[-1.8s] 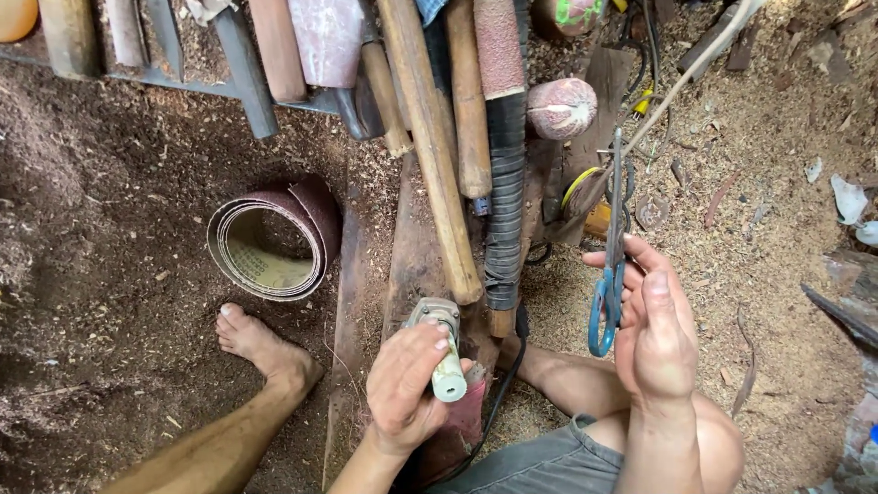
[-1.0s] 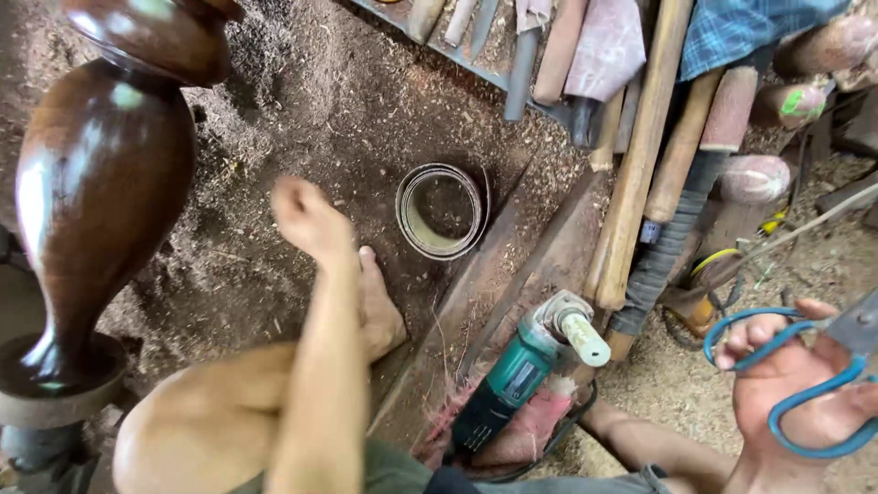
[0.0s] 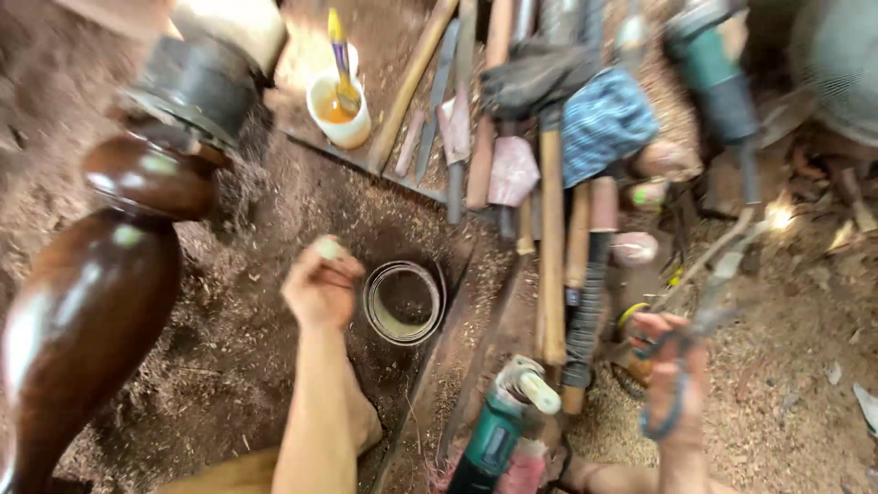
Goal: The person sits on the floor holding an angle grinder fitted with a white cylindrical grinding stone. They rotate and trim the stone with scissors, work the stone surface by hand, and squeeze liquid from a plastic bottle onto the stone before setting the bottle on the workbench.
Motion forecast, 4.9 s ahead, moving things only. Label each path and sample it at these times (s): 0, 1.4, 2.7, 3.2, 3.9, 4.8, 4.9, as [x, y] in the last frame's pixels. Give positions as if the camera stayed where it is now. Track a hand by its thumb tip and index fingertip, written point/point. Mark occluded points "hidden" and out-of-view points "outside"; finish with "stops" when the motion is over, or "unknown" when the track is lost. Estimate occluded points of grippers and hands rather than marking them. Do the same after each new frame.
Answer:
blue-handled scissors: [690, 336] outside [654, 462] [718, 415] outside outside outside
small whitish round chunk: [328, 250] outside outside outside outside outside outside
left hand: [312, 253]/[330, 245] outside [501, 457]/[497, 446] [536, 488]/[531, 478] [548, 484]/[552, 438] outside/[558, 482] outside
right hand: [674, 350]/[662, 314] outside [618, 458]/[626, 423] [691, 415]/[690, 383] outside/[616, 447] outside/[591, 474] outside/[595, 481]

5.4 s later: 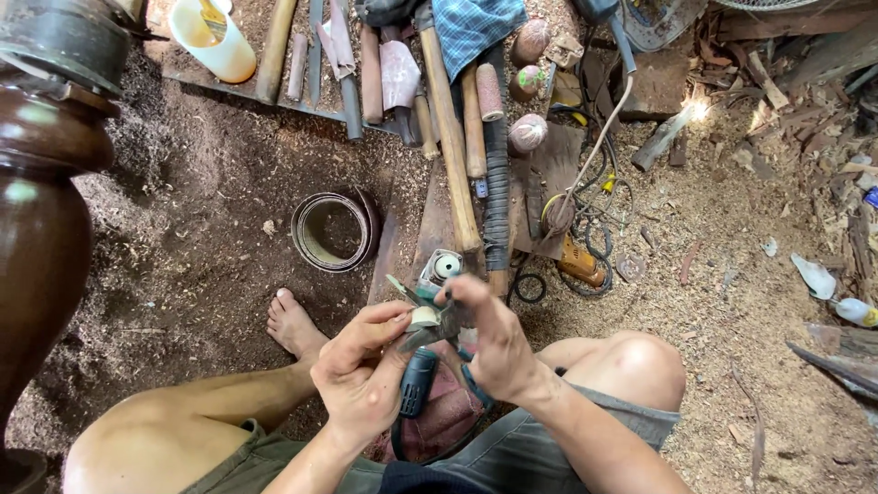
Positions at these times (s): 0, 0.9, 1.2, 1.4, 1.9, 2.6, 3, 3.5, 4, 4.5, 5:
blue-handled scissors: [447, 324] [446, 332] [456, 327] [465, 317] [537, 265] [537, 240] [539, 246] [489, 284] [468, 302] [434, 323] [461, 316]
small whitish round chunk: [424, 317] [404, 325] [387, 318] [389, 327] [376, 247] [359, 283] [351, 302] stops
small whitish sliver: hidden hidden hidden [375, 62] [375, 62] [394, 54] [442, 95] [450, 311] [416, 290] [394, 297] [374, 315]
left hand: [411, 336]/[405, 325] [401, 339]/[390, 317] [375, 325]/[372, 295] [372, 335]/[376, 309] [381, 248]/[377, 235] [376, 79]/[377, 62] [406, 134]/[401, 151] [436, 333]/[433, 334] [408, 314]/[419, 307] [399, 323]/[401, 311] [385, 337]/[397, 331]
right hand: [427, 348]/[452, 290] [464, 332]/[465, 329] [439, 345]/[458, 323] [439, 356]/[466, 294] [506, 283]/[515, 261] [513, 250]/[529, 239] [508, 264]/[518, 237] [453, 327]/[451, 291] [448, 365]/[443, 274] [417, 407]/[431, 284] [439, 364]/[450, 284]

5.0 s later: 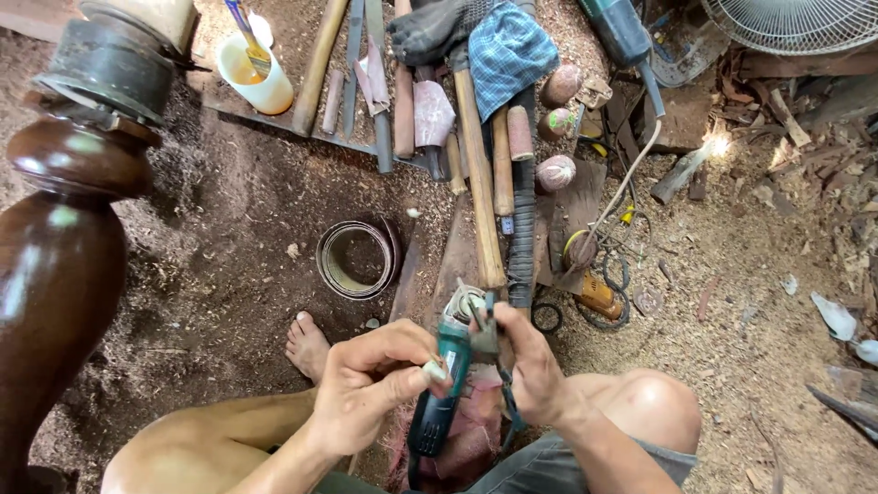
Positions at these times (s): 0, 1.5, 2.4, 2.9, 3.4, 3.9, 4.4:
blue-handled scissors: [492, 350] [503, 354] [470, 361] [477, 373] [502, 353] [521, 226] [494, 219]
small whitish sliver: [435, 370] [478, 353] [471, 343] [458, 344] [439, 362] hidden hidden
left hand: [423, 374]/[434, 367] [455, 366]/[456, 356] [447, 359]/[443, 347] [442, 367]/[440, 354] [435, 369]/[441, 365] [435, 333]/[446, 324] [460, 312]/[466, 304]
right hand: [471, 399]/[481, 316] [480, 367]/[482, 332] [448, 432]/[478, 310] [467, 443]/[481, 343] [469, 388]/[483, 325] [519, 251]/[540, 224] [514, 244]/[526, 218]

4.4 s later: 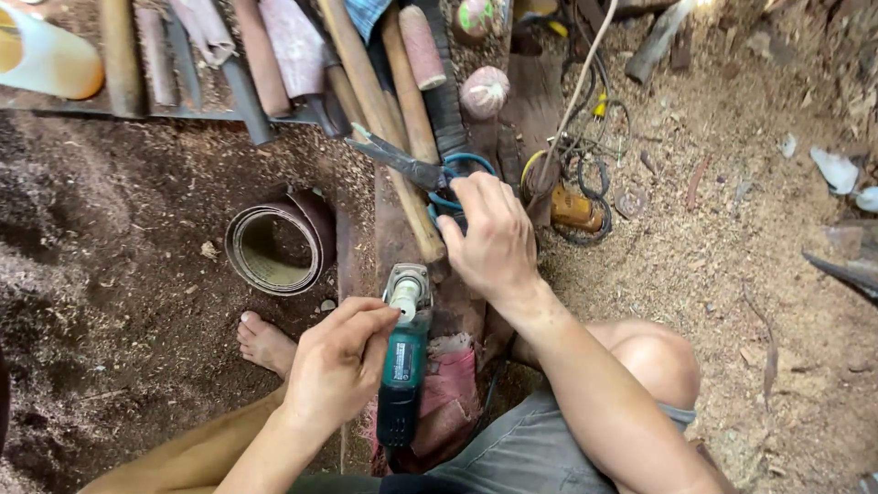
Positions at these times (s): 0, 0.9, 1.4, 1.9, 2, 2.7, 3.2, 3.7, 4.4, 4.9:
teal angle grinder with white stone: [402, 360] [400, 363] [400, 367] [398, 370] [395, 373] [389, 374] [373, 382] [384, 401] [377, 393] [380, 391]
left hand: [389, 326]/[393, 314] [380, 324]/[381, 308] [394, 316]/[386, 311] [366, 310]/[382, 305] [367, 312]/[383, 306] [380, 358]/[368, 317] [408, 343]/[397, 315] [400, 337]/[403, 317] [390, 337]/[399, 306] [395, 334]/[405, 301]
right hand: [444, 220]/[452, 184] [399, 318]/[378, 287] [400, 316]/[375, 292] [398, 319]/[374, 291] [398, 324]/[374, 292] [400, 337]/[378, 316] [432, 349]/[412, 333] [433, 350]/[424, 332] [413, 338]/[408, 321] [411, 353]/[405, 339]

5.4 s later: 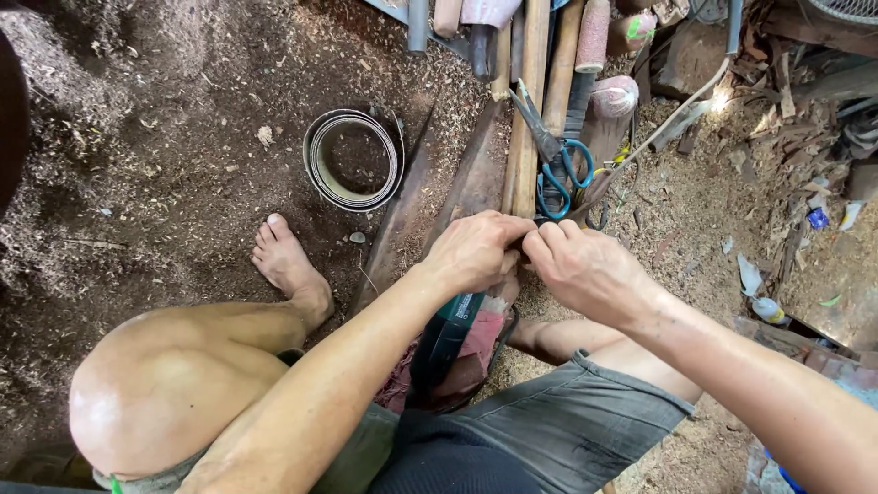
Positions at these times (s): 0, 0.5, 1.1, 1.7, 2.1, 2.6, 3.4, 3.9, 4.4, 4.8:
blue-handled scissors: [553, 152] [553, 152] [553, 152] [553, 152] [553, 152] [553, 152] [553, 152] [537, 157] [600, 236] [565, 272]
small whitish round chunk: [357, 237] [357, 237] [357, 237] [357, 237] [357, 237] [357, 237] [379, 240] [398, 242] [533, 235] [584, 255]
left hand: [515, 252]/[535, 227] [519, 251]/[539, 226] [528, 253]/[544, 230] [527, 254]/[545, 232] [528, 251]/[548, 225] [535, 252]/[548, 229] [342, 235]/[346, 233] [398, 241]/[398, 225] [517, 259]/[520, 204] [559, 276]/[567, 237]
right hand: [542, 263]/[540, 244] [573, 253]/[574, 236] [548, 267]/[555, 246] [575, 251]/[581, 234] [571, 260]/[574, 249] [557, 239]/[553, 237] [588, 194]/[593, 180] [560, 194]/[580, 140] [617, 286]/[593, 180] [569, 371]/[607, 228]

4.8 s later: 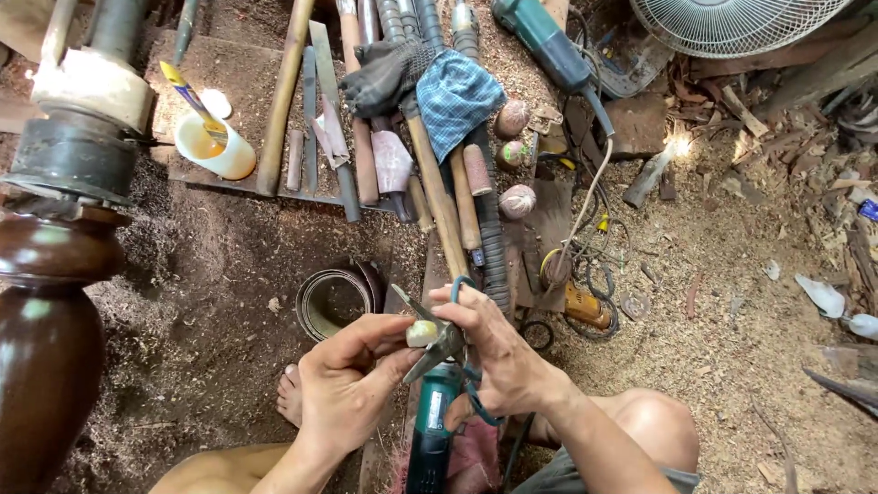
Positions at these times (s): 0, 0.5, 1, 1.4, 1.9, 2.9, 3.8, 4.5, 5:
blue-handled scissors: [447, 346] [458, 355] [458, 351] [446, 351] [444, 350] [503, 316] [518, 317] [539, 343] [522, 347]
small whitish round chunk: [423, 333] [432, 345] [421, 339] hidden hidden [297, 357] stops
small whitish sliver: hidden hidden hidden hidden hidden [441, 347] [448, 352] [462, 362] [455, 370]
left hand: [413, 354]/[409, 323] [420, 363]/[418, 334] [406, 357]/[393, 323] [410, 346]/[401, 321] [406, 348]/[405, 331] [431, 346]/[433, 347] [443, 363]/[445, 352] [452, 373]/[453, 358] [444, 381]/[447, 368]
right hand: [448, 431]/[437, 307] [442, 423]/[446, 322] [461, 354]/[455, 324] [460, 352]/[448, 328] [454, 355]/[445, 327] [452, 355]/[465, 327] [470, 355]/[482, 309] [480, 363]/[506, 324] [489, 399]/[490, 325]

